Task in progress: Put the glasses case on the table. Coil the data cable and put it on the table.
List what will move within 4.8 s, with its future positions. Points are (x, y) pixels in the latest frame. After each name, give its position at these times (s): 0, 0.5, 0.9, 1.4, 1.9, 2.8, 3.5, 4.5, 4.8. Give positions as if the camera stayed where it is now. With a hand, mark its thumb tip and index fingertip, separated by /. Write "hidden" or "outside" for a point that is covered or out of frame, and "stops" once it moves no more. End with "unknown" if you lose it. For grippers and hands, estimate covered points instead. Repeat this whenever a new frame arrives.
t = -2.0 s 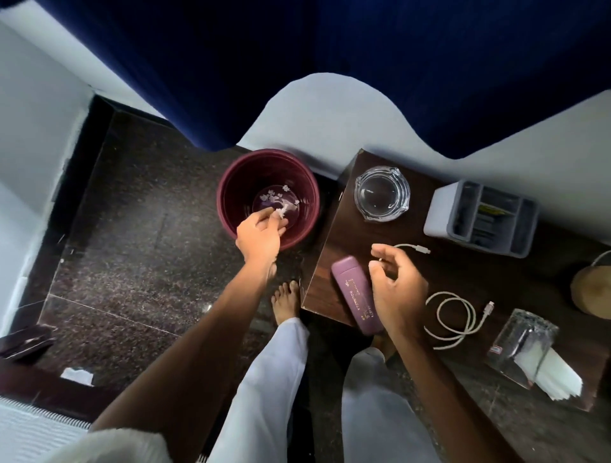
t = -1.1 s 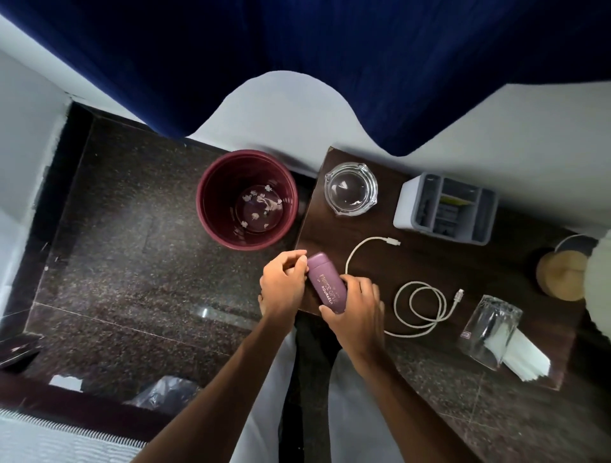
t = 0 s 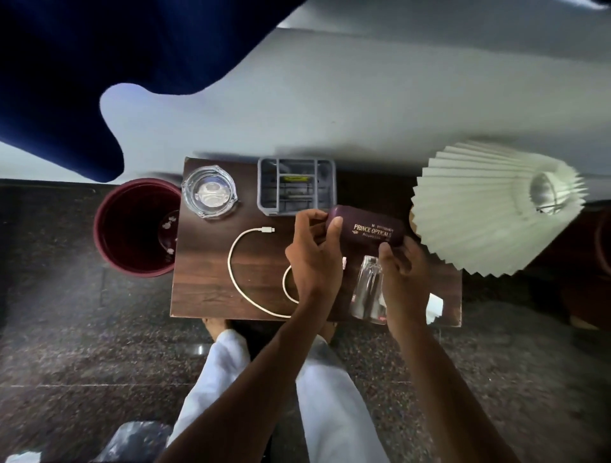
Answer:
purple glasses case: (368, 228) (380, 222) (380, 208) (377, 187) (377, 193) stops
white data cable: (277, 275) (277, 275) (277, 275) (277, 275) (277, 275) (300, 286) hidden hidden hidden
left hand: (336, 219)/(326, 219) (358, 225)/(353, 217) (367, 228)/(341, 197) (364, 207)/(335, 183) (363, 225)/(344, 201) (242, 262)/(242, 263) unknown
right hand: (382, 246)/(397, 235) (393, 238)/(393, 240) (384, 225)/(395, 228) (380, 209)/(396, 205) (383, 221)/(396, 221) (378, 297)/(382, 275) unknown

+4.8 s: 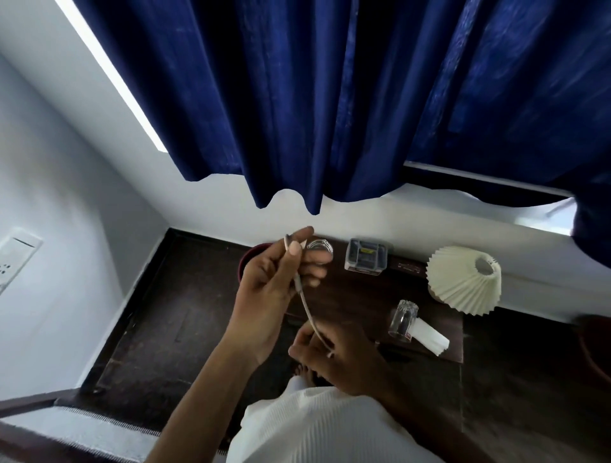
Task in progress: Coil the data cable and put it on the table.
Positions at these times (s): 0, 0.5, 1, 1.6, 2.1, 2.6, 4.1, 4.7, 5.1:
white data cable: (305, 301) (351, 283) (348, 280) (398, 267) (350, 242) (385, 275) (366, 286) (339, 278) (359, 283)
left hand: (295, 248)/(316, 236) (335, 275)/(368, 316) (349, 225)/(373, 226) (414, 261)/(441, 278) (369, 247)/(365, 256) (396, 254)/(421, 294) (361, 251)/(365, 304) (316, 246)/(330, 282) (342, 256)/(366, 282)
right hand: (290, 345)/(297, 345) (353, 269)/(364, 264) (344, 343)/(351, 349) (404, 254)/(398, 272) (392, 320)/(392, 325) (383, 256)/(389, 266) (418, 296)/(393, 285) (374, 326)/(365, 317) (372, 319)/(374, 310)

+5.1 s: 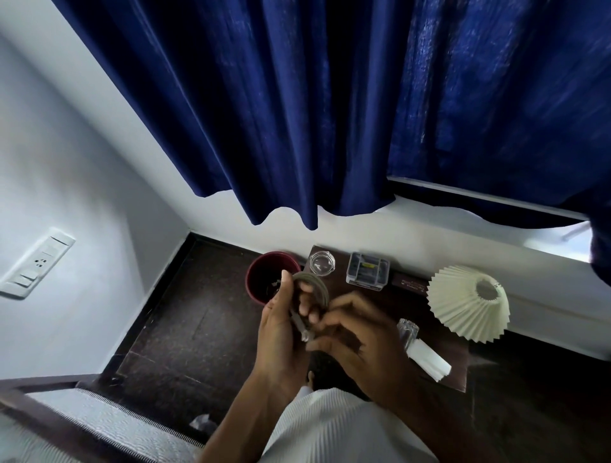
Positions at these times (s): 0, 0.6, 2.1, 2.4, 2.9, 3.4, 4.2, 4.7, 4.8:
white data cable: (308, 300) (321, 301) (330, 292) (307, 294) (312, 289) (376, 304) (403, 299) (409, 302) (410, 302)
left hand: (289, 273)/(310, 299) (303, 277)/(340, 275) (313, 294)/(326, 297) (304, 301)/(303, 301) (303, 296)/(308, 295) (366, 303)/(366, 304) (395, 299)/(396, 299) (400, 302)/(402, 307) (401, 302)/(403, 307)
right hand: (308, 337)/(313, 328) (332, 303)/(330, 303) (333, 310)/(335, 296) (309, 317)/(311, 306) (317, 312)/(324, 298) (375, 319)/(379, 317) (405, 309)/(416, 304) (413, 312)/(418, 315) (415, 312)/(418, 321)

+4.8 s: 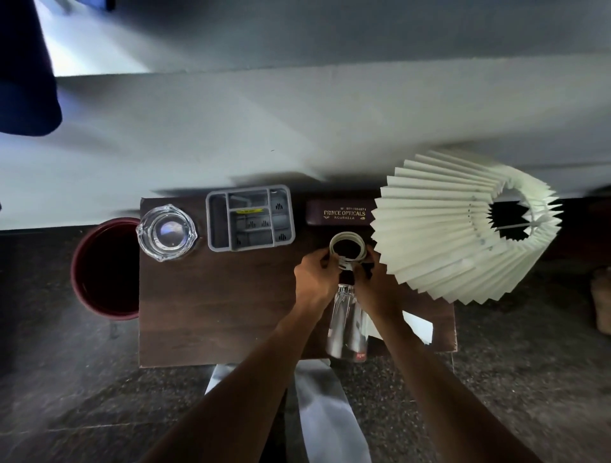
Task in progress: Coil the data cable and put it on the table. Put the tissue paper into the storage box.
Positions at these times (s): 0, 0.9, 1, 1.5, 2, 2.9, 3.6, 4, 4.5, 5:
folded white tissue paper: (409, 327) (409, 327) (409, 327) (409, 327) (409, 327) (398, 338) (316, 288) (287, 219) (281, 216) (274, 204)
left hand: (331, 255)/(338, 259) (209, 263)/(216, 261) (184, 252)/(184, 241) (197, 227)/(206, 220) (280, 296)/(296, 291) (337, 324)/(347, 322) (299, 278)/(288, 264) (266, 232)/(268, 211) (250, 214)/(285, 221) (242, 213)/(276, 222)
right hand: (359, 264)/(367, 271) (314, 261)/(325, 236) (292, 254)/(310, 222) (273, 250)/(295, 222) (413, 329)/(415, 323) (401, 348)/(410, 343) (318, 278)/(322, 260) (289, 214)/(294, 200) (276, 215)/(273, 219) (277, 209)/(272, 216)

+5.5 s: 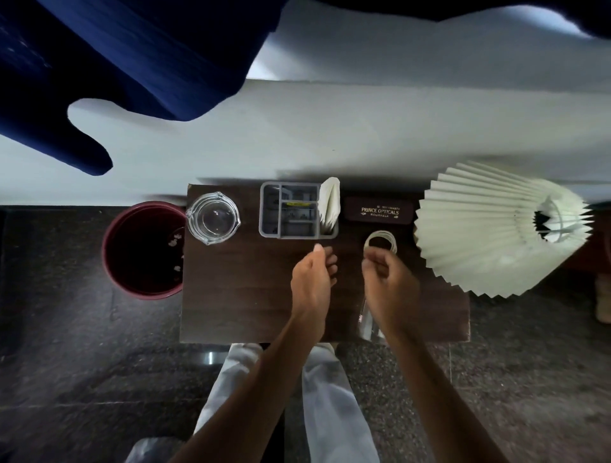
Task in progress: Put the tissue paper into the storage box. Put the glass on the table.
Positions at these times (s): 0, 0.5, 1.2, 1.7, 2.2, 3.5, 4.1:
clear drinking glass: (374, 317) (383, 303) (367, 311) (325, 322) (242, 275) (206, 210) (205, 213)
left hand: (317, 247)/(333, 249) (367, 306)/(365, 298) (350, 311)/(358, 301) (317, 348)/(313, 293) (234, 304)/(224, 252) (199, 233)/(183, 200) (204, 241)/(180, 201)
right hand: (368, 259)/(367, 248) (379, 317)/(403, 292) (372, 307)/(384, 279) (336, 296)/(323, 295) (218, 315)/(242, 253) (188, 234)/(210, 191) (202, 240)/(220, 188)

